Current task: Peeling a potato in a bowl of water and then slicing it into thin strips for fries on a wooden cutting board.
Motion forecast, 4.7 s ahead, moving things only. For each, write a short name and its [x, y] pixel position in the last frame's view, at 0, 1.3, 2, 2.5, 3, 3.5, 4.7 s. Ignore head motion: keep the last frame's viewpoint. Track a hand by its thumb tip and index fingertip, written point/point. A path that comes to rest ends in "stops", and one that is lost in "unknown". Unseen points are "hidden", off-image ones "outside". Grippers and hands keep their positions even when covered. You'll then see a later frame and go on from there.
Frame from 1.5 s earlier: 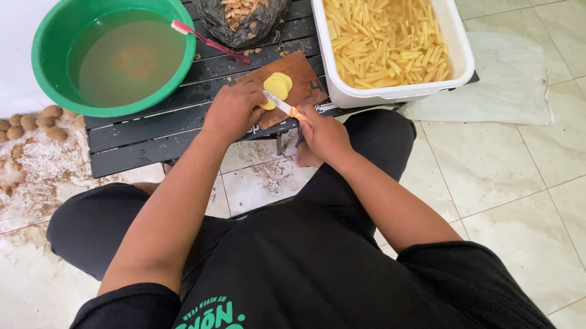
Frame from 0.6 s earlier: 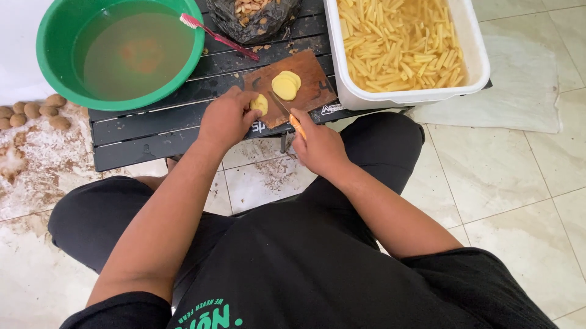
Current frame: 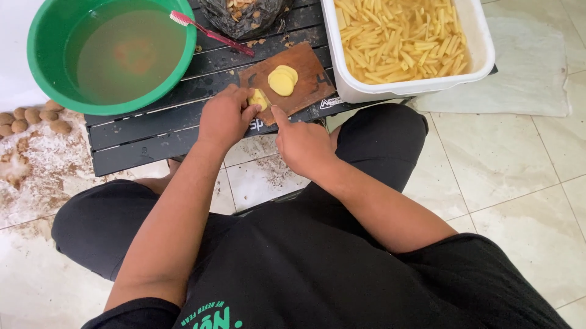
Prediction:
small knife with orange handle: [270, 104] [275, 109] [259, 110] [261, 109] [279, 108] [263, 106] [262, 113]
right hand: [282, 134]/[278, 108] [287, 139]/[282, 112] [270, 143]/[264, 114] [272, 141]/[268, 109] [289, 133]/[286, 105] [275, 140]/[270, 108] [276, 147]/[270, 114]

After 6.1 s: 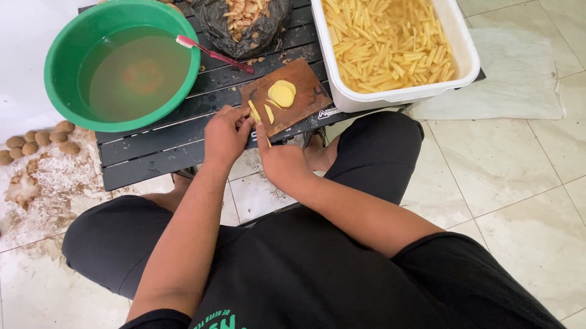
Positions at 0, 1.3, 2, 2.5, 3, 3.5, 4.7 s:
small knife with orange handle: [257, 123] [260, 123] [269, 132] [307, 106] [308, 108] [275, 127] [263, 122]
round potato slice: [281, 94] [281, 94] [281, 94] [281, 94] [272, 80] [249, 114] [253, 113]
left hand: [252, 121]/[250, 111] [251, 121]/[250, 112] [253, 121]/[250, 111] [272, 107]/[268, 93] [271, 85]/[269, 81] [249, 124]/[249, 112] [255, 122]/[252, 113]
right hand: [273, 157]/[263, 126] [269, 151]/[268, 122] [282, 156]/[275, 125] [316, 131]/[310, 101] [317, 131]/[312, 104] [287, 148]/[278, 124] [275, 159]/[270, 127]

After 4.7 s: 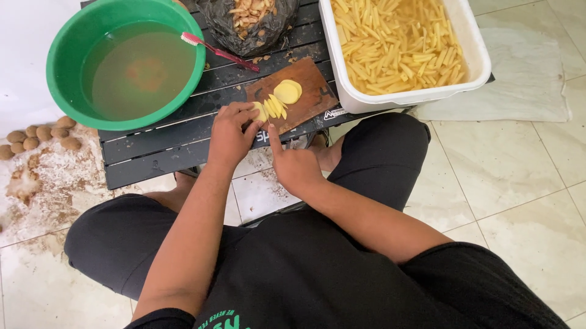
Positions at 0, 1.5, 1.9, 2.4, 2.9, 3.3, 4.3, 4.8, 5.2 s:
small knife with orange handle: [269, 122] [264, 123] [279, 126] [262, 112] [259, 116] [277, 130] [254, 111] [269, 136] [272, 129]
right hand: [281, 159]/[276, 126] [279, 159]/[272, 127] [287, 155]/[284, 127] [267, 142]/[266, 113] [268, 151]/[264, 119] [287, 161]/[282, 131] [260, 143]/[259, 109] [284, 173]/[274, 139] [286, 161]/[281, 131]

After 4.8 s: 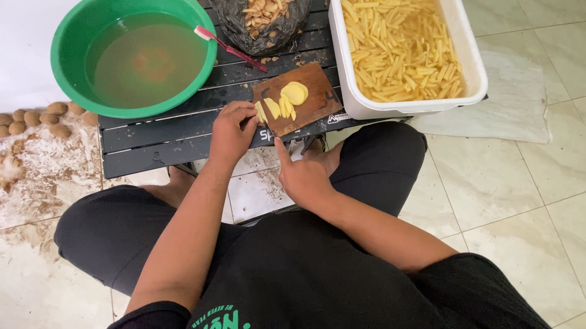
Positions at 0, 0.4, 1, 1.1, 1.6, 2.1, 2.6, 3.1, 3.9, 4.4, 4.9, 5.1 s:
small knife with orange handle: [274, 134] [278, 127] [265, 115] [264, 114] [268, 127] [314, 123] [330, 117] [311, 121] [292, 115] [278, 105] [276, 117] [285, 123]
round potato slice: [293, 94] [293, 94] [293, 94] [293, 94] [293, 94] [293, 94] [302, 94] [271, 73] [266, 108] stops
left hand: [256, 117]/[255, 111] [258, 118]/[255, 111] [258, 117]/[257, 113] [258, 117]/[257, 113] [256, 116]/[256, 112] [267, 113]/[265, 110] [304, 106]/[295, 85] [268, 83]/[260, 53] [265, 109]/[259, 94] [267, 119]/[260, 98] stops
right hand: [286, 172]/[279, 138] [290, 160]/[286, 130] [270, 140]/[269, 115] [267, 140]/[268, 114] [279, 164]/[272, 131] [325, 150]/[318, 120] [335, 140]/[334, 113] [322, 148]/[317, 121] [301, 143]/[295, 116] [285, 135]/[284, 116] [284, 151]/[281, 121] [295, 154]/[292, 127]

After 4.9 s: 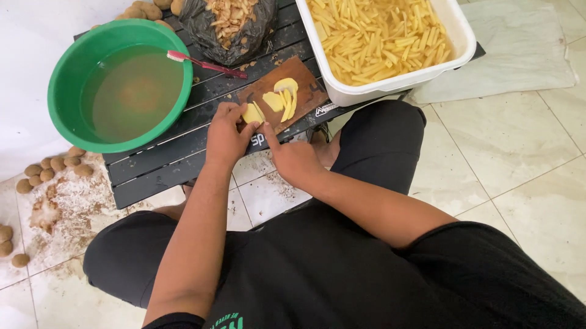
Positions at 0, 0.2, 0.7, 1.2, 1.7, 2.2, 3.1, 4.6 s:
small knife with orange handle: [263, 121] [272, 125] [258, 112] [254, 114] [264, 129] [272, 138] [247, 103] [263, 121]
right hand: [277, 152]/[268, 123] [288, 153]/[279, 127] [268, 138]/[263, 113] [272, 147]/[261, 120] [282, 164]/[269, 134] [290, 168]/[278, 141] [253, 115]/[269, 117] [278, 151]/[273, 123]

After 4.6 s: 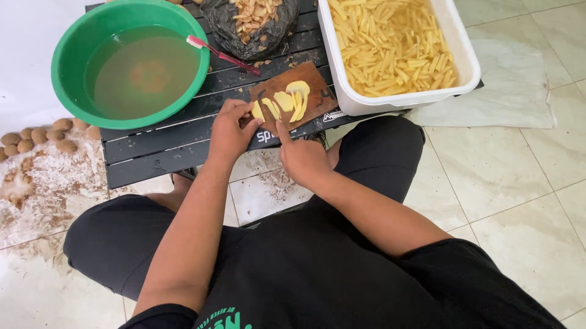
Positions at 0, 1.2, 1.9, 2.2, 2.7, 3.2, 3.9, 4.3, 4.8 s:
small knife with orange handle: [274, 119] [257, 110] [269, 122] [278, 121] [264, 114] [259, 108] [261, 120] [302, 123] [325, 116]
left hand: [261, 121]/[252, 104] [256, 117]/[252, 103] [256, 117]/[252, 103] [258, 117]/[254, 103] [258, 118]/[253, 106] [256, 116]/[255, 106] [255, 115]/[253, 105] [266, 114]/[264, 107] [287, 93]/[294, 82]
right hand: [284, 150]/[282, 122] [269, 139]/[268, 136] [279, 155]/[276, 126] [286, 148]/[281, 119] [273, 145]/[270, 123] [266, 133]/[267, 117] [277, 153]/[267, 125] [311, 151]/[303, 120] [330, 143]/[328, 115]

